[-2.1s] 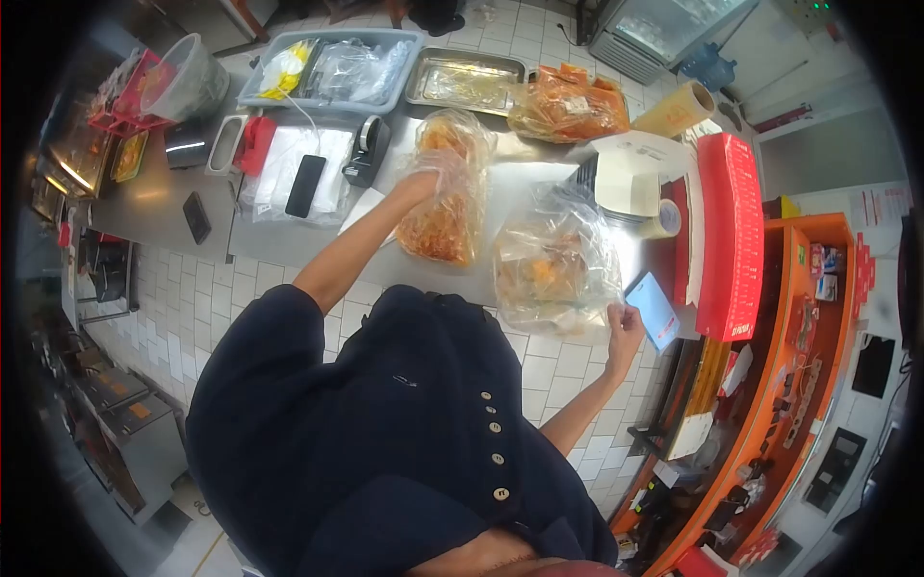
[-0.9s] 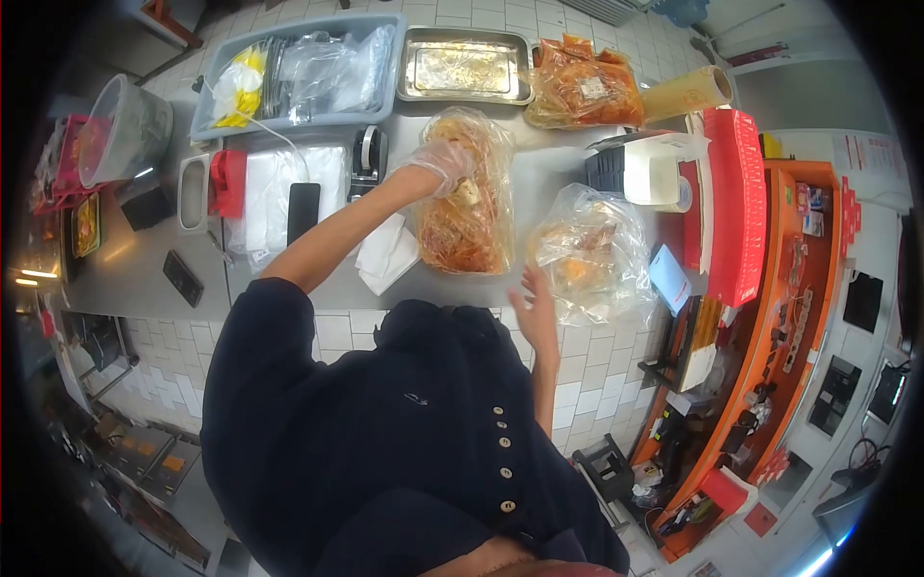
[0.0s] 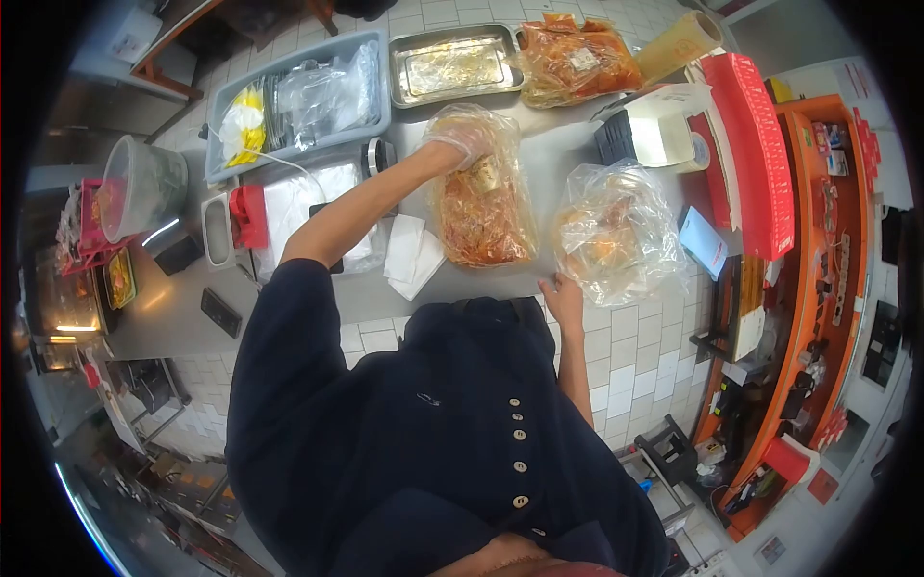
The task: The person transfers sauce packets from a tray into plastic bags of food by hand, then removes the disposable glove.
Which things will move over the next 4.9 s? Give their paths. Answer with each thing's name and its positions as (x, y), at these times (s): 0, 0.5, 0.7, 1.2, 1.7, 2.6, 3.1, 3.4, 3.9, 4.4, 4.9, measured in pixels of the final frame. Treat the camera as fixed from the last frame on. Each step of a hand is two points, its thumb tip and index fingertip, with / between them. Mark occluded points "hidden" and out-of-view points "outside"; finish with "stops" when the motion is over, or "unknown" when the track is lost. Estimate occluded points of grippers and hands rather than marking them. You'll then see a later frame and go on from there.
bunch of red sauce packets: (468, 147) (464, 145) (464, 142) (475, 114) (490, 109) (484, 45) (435, 22) (433, 45) (428, 44) (427, 50) (471, 39)
left hand: (482, 152)/(484, 144) (452, 148)/(462, 135) (453, 140)/(456, 128) (456, 111)/(457, 96) (469, 106)/(467, 94) (452, 41)/(455, 24) (426, 15)/(429, 8) (427, 38)/(425, 35) (432, 60)/(428, 49) (423, 43)/(424, 44) (472, 27)/(476, 24)
right hand: (540, 281)/(555, 277) (544, 276)/(557, 277) (547, 273)/(558, 276) (549, 272)/(557, 277) (551, 270)/(557, 275) (552, 270)/(557, 276) (552, 272)/(558, 275) (554, 270)/(559, 274) stops

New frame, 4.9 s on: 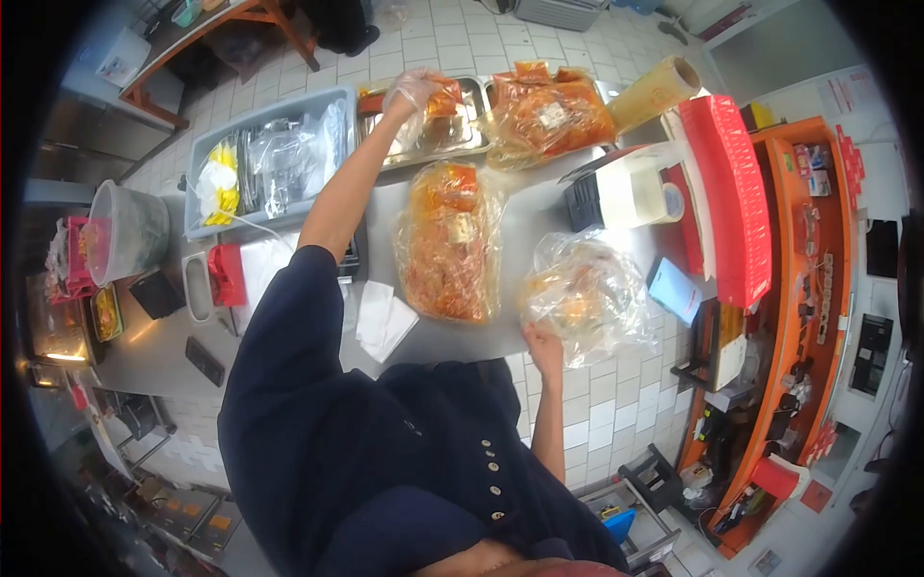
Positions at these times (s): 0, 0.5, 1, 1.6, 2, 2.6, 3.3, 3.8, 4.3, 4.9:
bunch of red sauce packets: (437, 98) (459, 96) (453, 103) (453, 108) stops
left hand: (438, 86)/(444, 82) (456, 91)/(455, 76) (405, 97)/(406, 90) (447, 112)/(451, 104) (451, 95)/(464, 80) (453, 107)/(461, 100) (472, 103)/(473, 89) (475, 115)/(476, 103) (473, 86)/(472, 83) (467, 96)/(465, 89)

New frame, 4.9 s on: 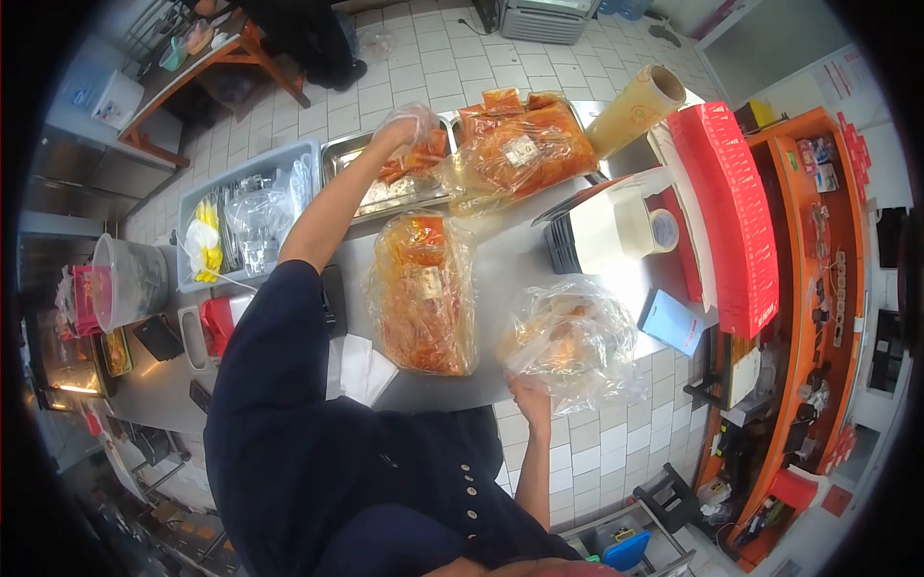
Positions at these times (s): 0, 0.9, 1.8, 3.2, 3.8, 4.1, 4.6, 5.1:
bunch of red sauce packets: (414, 154) (391, 163) (350, 165) (351, 166) (340, 168) stops
red sauce packet: (426, 237) (426, 237) (426, 237) (426, 237) (426, 237) (430, 246) (411, 197) (421, 198)
left hand: (432, 138)/(431, 129) (352, 158)/(351, 154) (342, 144)/(341, 139) (373, 143)/(368, 142) (387, 190)/(391, 173) (418, 252)/(428, 235) (390, 202)/(390, 198) (422, 181)/(404, 161)
right hand: (510, 374)/(512, 381) (509, 375)/(511, 381) (507, 375)/(510, 379) (508, 376)/(509, 378) (492, 361)/(492, 357) (496, 362)/(502, 353) (522, 385)/(521, 377) (516, 355)/(512, 348)

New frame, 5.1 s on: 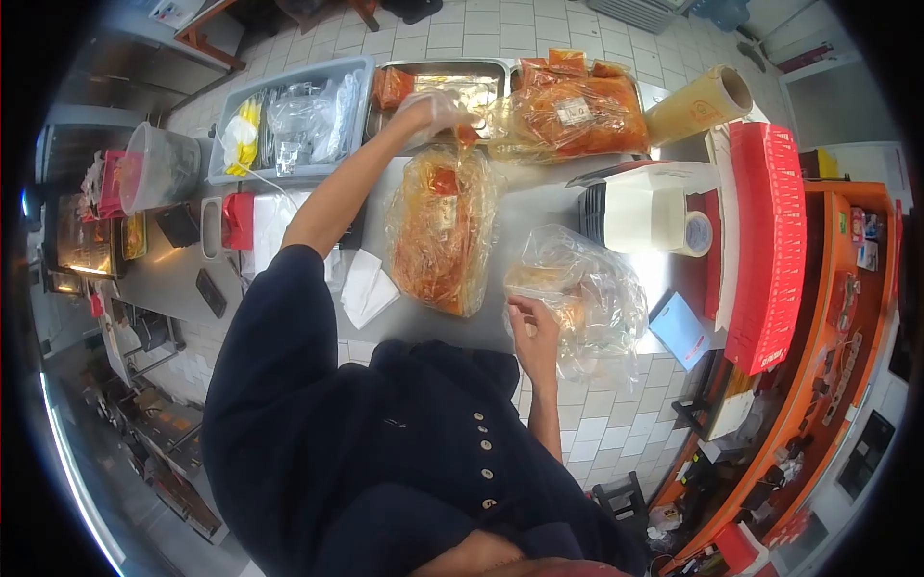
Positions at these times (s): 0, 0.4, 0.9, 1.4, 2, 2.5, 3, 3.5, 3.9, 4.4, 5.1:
red sauce packet: (465, 134) (461, 127) (461, 125) (408, 68) (403, 88) stops
red sauce packet: hidden hidden hidden hidden (453, 173) (450, 173) (390, 173) (422, 83) (419, 103) stops
red sauce packet: hidden hidden hidden hidden hidden hidden (441, 179) (441, 179) (441, 179) (448, 179) (443, 153)
left hand: (468, 116)/(455, 94) (464, 134)/(453, 115) (451, 134)/(431, 144) (407, 63)/(392, 67) (416, 98)/(412, 96) (460, 178)/(449, 167) (385, 155)/(398, 146) (424, 84)/(422, 71) (433, 121)/(426, 117) (452, 186)/(453, 178) (448, 173)/(438, 157)
right hand: (515, 308)/(513, 300) (494, 254)/(499, 242) (517, 235)/(530, 219) (495, 273)/(500, 258) (496, 297)/(500, 281) (466, 296)/(468, 280) (485, 311)/(486, 297) (486, 299)/(488, 285) (493, 289)/(494, 274) (464, 309)/(464, 292) (489, 314)/(491, 297)

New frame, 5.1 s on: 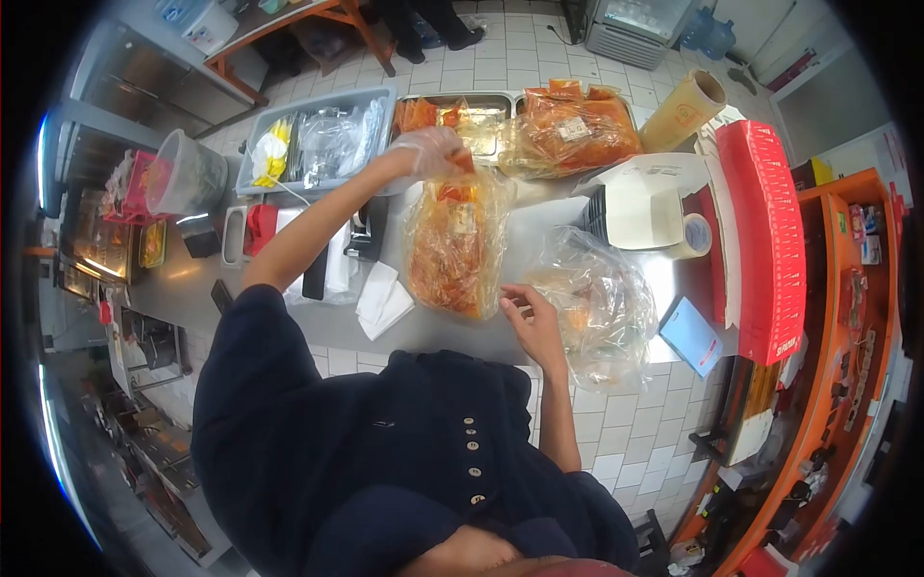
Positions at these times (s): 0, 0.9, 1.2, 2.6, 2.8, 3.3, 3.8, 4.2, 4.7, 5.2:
red sauce packet: (459, 160) (482, 119) (463, 124) (447, 118) stops
red sauce packet: (455, 192) (455, 192) (455, 192) (458, 198) (454, 194) (454, 189) (456, 190) (461, 190) (453, 114) (464, 116)
left hand: (463, 176)/(454, 164) (483, 114)/(473, 108) (460, 123)/(452, 114) (460, 200)/(466, 190) (465, 192)/(472, 180) (463, 188)/(467, 182) (470, 188)/(475, 182) (467, 193)/(468, 184) (463, 111)/(455, 97) (467, 115)/(462, 111)
right hand: (502, 301)/(504, 288) (519, 267)/(519, 256) (520, 267)/(520, 257) (505, 273)/(505, 261) (505, 279)/(505, 267) (509, 293)/(509, 280) (510, 293)/(510, 280) (514, 293)/(514, 280) (517, 282)/(519, 268) (521, 273)/(522, 261)

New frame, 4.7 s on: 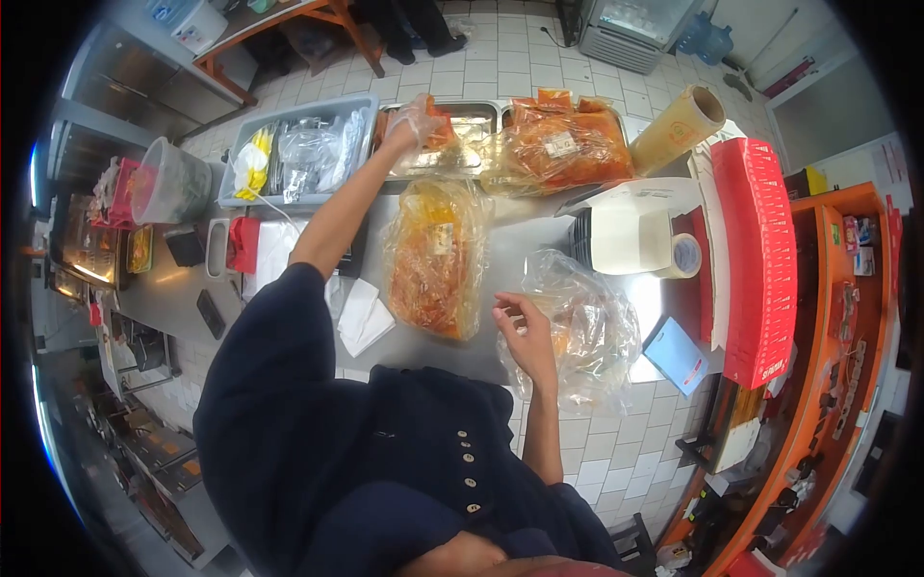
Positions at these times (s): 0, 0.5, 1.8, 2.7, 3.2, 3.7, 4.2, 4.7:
red sauce packet: hidden hidden hidden (417, 251) (394, 227) (401, 227) (397, 217) (426, 138)
left hand: (446, 124)/(438, 109) (451, 127)/(446, 123) (439, 246)/(447, 240) (419, 249)/(426, 239) (394, 222)/(398, 203) (402, 236)/(399, 227) (395, 220)/(399, 214) (426, 139)/(423, 133)
right hand: (495, 313)/(498, 297) (500, 303)/(501, 289) (467, 346)/(475, 334) (486, 361)/(491, 349) (489, 357)/(494, 345) (485, 356)/(490, 344) (485, 353)/(490, 341) (488, 339)/(493, 327)

